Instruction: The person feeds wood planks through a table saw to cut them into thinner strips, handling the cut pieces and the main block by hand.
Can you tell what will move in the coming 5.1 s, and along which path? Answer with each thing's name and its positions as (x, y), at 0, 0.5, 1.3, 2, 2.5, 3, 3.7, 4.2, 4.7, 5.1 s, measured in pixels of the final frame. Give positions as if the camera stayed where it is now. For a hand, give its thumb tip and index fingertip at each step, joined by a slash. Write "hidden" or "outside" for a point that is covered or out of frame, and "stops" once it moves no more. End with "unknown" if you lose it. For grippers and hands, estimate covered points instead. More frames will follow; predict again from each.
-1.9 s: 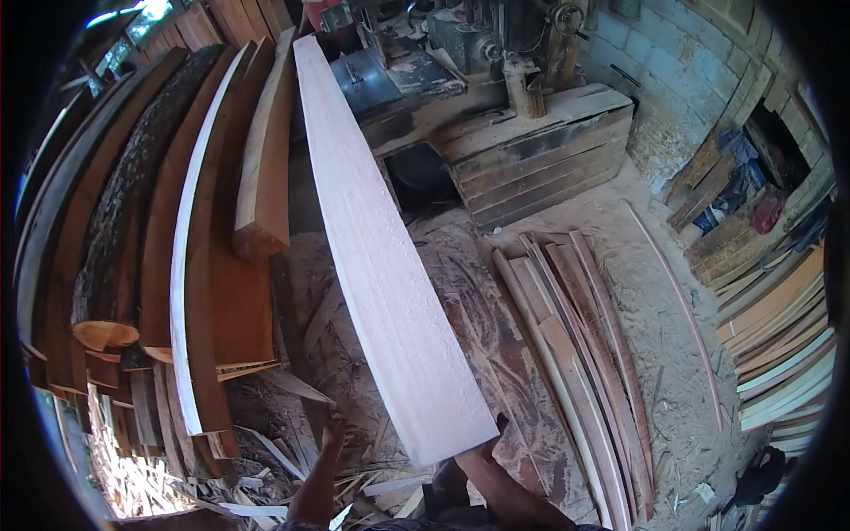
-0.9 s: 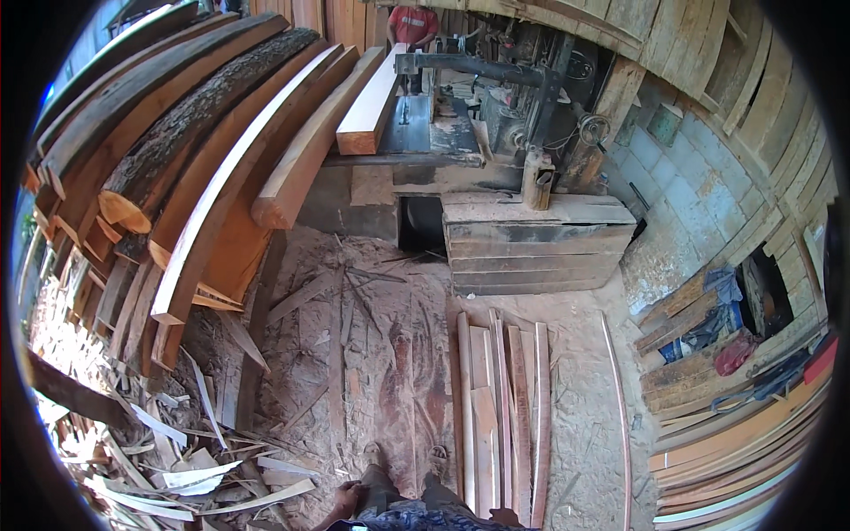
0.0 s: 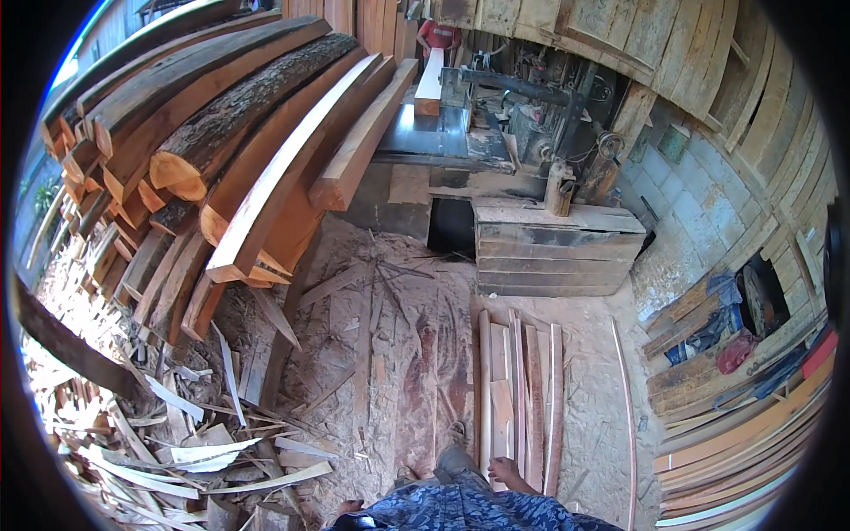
left hand: (362, 498)/(356, 499) (385, 369)/(384, 371) (364, 272)/(364, 284) (376, 234)/(375, 244) (381, 244)/(383, 253) (383, 228)/(385, 237) (383, 234)/(385, 243) (390, 233)/(391, 242) (388, 163)/(388, 174) (394, 164)/(393, 176)
right hand: (490, 461)/(488, 465) (494, 413)/(494, 417) (471, 312)/(473, 324) (499, 112)/(503, 111) (498, 82)/(503, 76) (499, 82)/(504, 77) unknown

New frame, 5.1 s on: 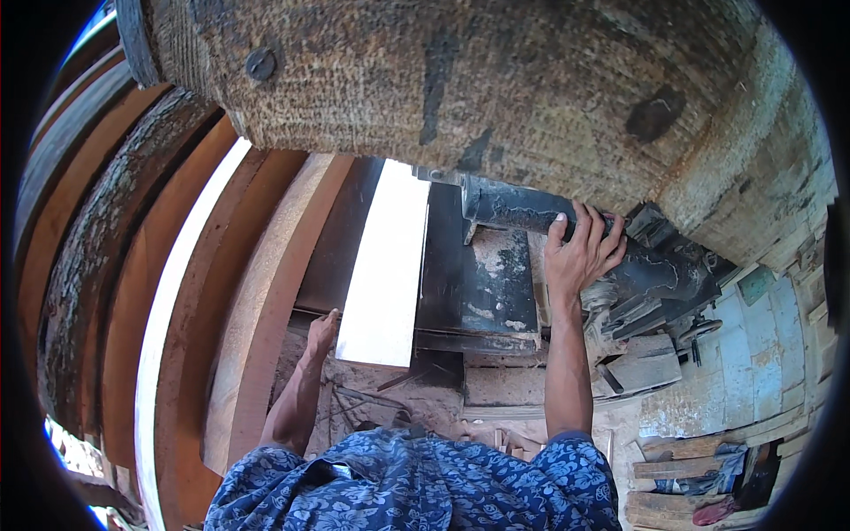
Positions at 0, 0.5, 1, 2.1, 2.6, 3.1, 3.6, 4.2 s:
long pale wood plank: (386, 252) (391, 291) (376, 385) outside hidden hidden hidden hidden
long thin wood strip: hidden hidden (420, 310) (407, 416) (402, 462) (396, 504) (403, 528) outside
left hand: (334, 311)/(336, 325) (338, 355)/(340, 359) (327, 412)/(334, 400) (324, 508)/(331, 492) outside/(327, 522) outside outside outside
right hand: (570, 219)/(584, 206) (561, 229)/(580, 209) (429, 377)/(435, 366) (397, 520)/(397, 498) unknown

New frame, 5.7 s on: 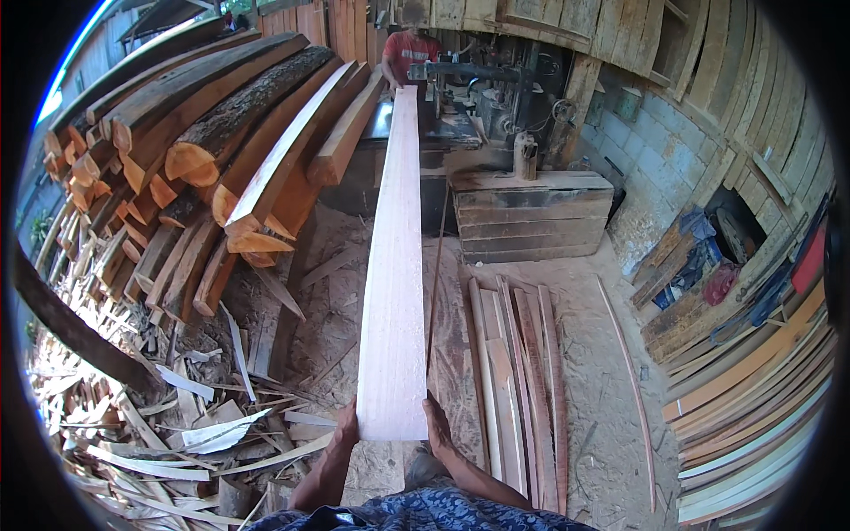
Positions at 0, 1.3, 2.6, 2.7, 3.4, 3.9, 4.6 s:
long pale wood plank: (397, 252) (380, 308) (394, 337) (393, 336) (403, 292) (387, 225) (391, 160)
long thin wood strip: (437, 279) (455, 434) (457, 423) (462, 419) (502, 411) stops
left hand: (360, 400)/(367, 394) (342, 481)/(360, 470) (368, 480)/(401, 479) (367, 478)/(399, 478) (388, 449)/(414, 452) (359, 310)/(372, 316) (370, 197)/(350, 198)
right hand: (427, 401)/(427, 391) (411, 494)/(417, 480) (458, 443)/(469, 435) (450, 436)/(446, 432) (461, 426)/(448, 439) (422, 303)/(413, 322) (422, 134)/(426, 135)

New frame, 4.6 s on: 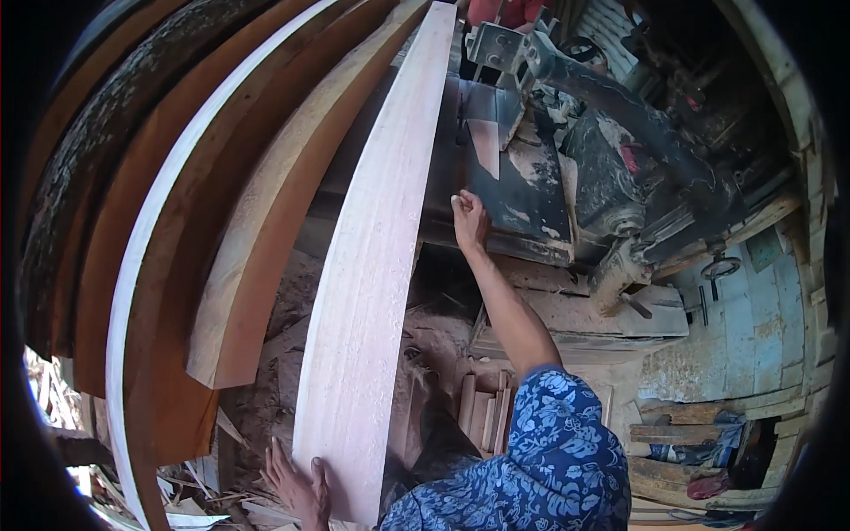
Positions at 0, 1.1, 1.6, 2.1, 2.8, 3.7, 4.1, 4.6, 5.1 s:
long pale wood plank: (375, 252) (390, 205) (388, 202) (384, 203) (369, 228) (350, 252) (350, 252) (350, 252) (368, 231)
small wood sliver: hidden (463, 126) (493, 146) hidden hidden hidden hidden hidden hidden
left hand: (313, 462)/(274, 447) (306, 466)/(286, 459) (306, 465)/(285, 461) (304, 461)/(289, 457) (314, 461)/(280, 446) outside outside/(357, 519) (319, 489)/(333, 476) (306, 505)/(317, 470)
right hand: (456, 200)/(463, 196) (460, 133)/(472, 136) (511, 157)/(506, 148) (542, 243)/(547, 212) (554, 419)/(562, 421) (475, 505)/(483, 493) outside (447, 517)/(449, 514) (674, 210)/(681, 197)

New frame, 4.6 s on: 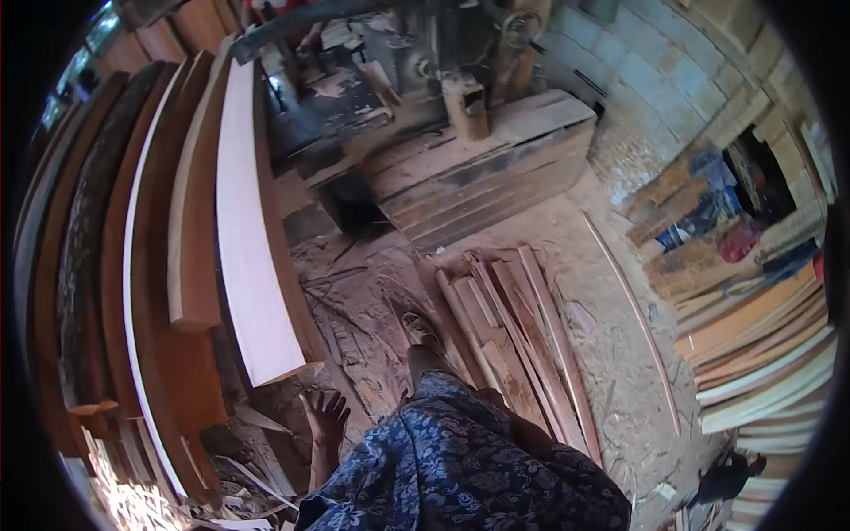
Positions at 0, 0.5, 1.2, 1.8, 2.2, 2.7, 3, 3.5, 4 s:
long pale wood plank: (252, 226) (224, 205) (195, 160) (190, 121) stops
left hand: (301, 404)/(321, 397) (274, 405)/(282, 380) (247, 343)/(248, 328) (251, 249)/(267, 243) (360, 442)/(363, 444) (358, 437)/(361, 431) (369, 457)/(371, 454) (301, 400)/(306, 397) (265, 314)/(277, 321)
right hand: (471, 398)/(476, 396) (359, 34)/(360, 23) outside (390, 171)/(397, 147) (454, 375)/(464, 367) (467, 378)/(472, 370) (477, 406)/(480, 402) (413, 352)/(415, 349) (382, 284)/(386, 284)

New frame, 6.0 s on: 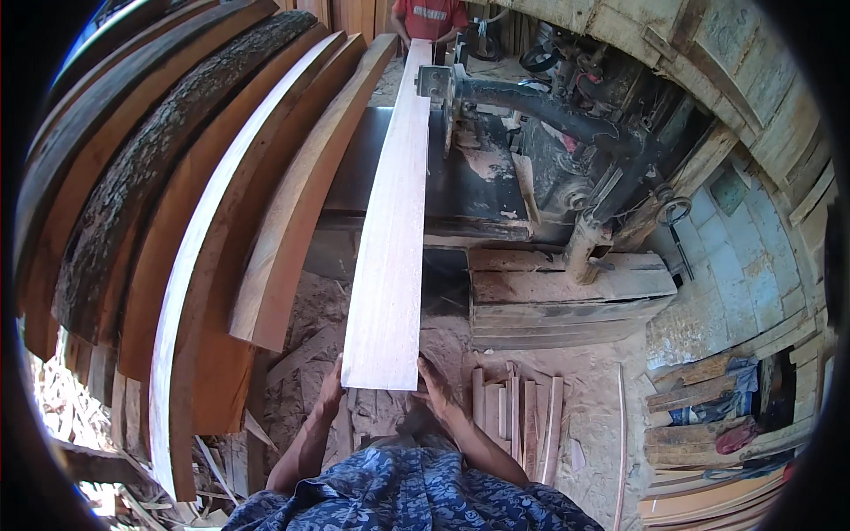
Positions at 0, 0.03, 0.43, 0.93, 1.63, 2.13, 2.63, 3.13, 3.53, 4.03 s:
long pale wood plank: (396, 219) (396, 222) (387, 268) (382, 343) (383, 452) (383, 513) outside outside outside outside
left hand: (337, 355)/(354, 364) (336, 358)/(354, 366) (335, 394)/(350, 400) (335, 432)/(351, 436) (337, 482)/(345, 473) (338, 514)/(346, 503) outside outside outside outside
right hand: (423, 362)/(420, 355) (423, 366)/(420, 357) (423, 401)/(417, 391) (417, 455)/(415, 439) (413, 512)/(413, 491) outside/(410, 520) outside outside outside outside

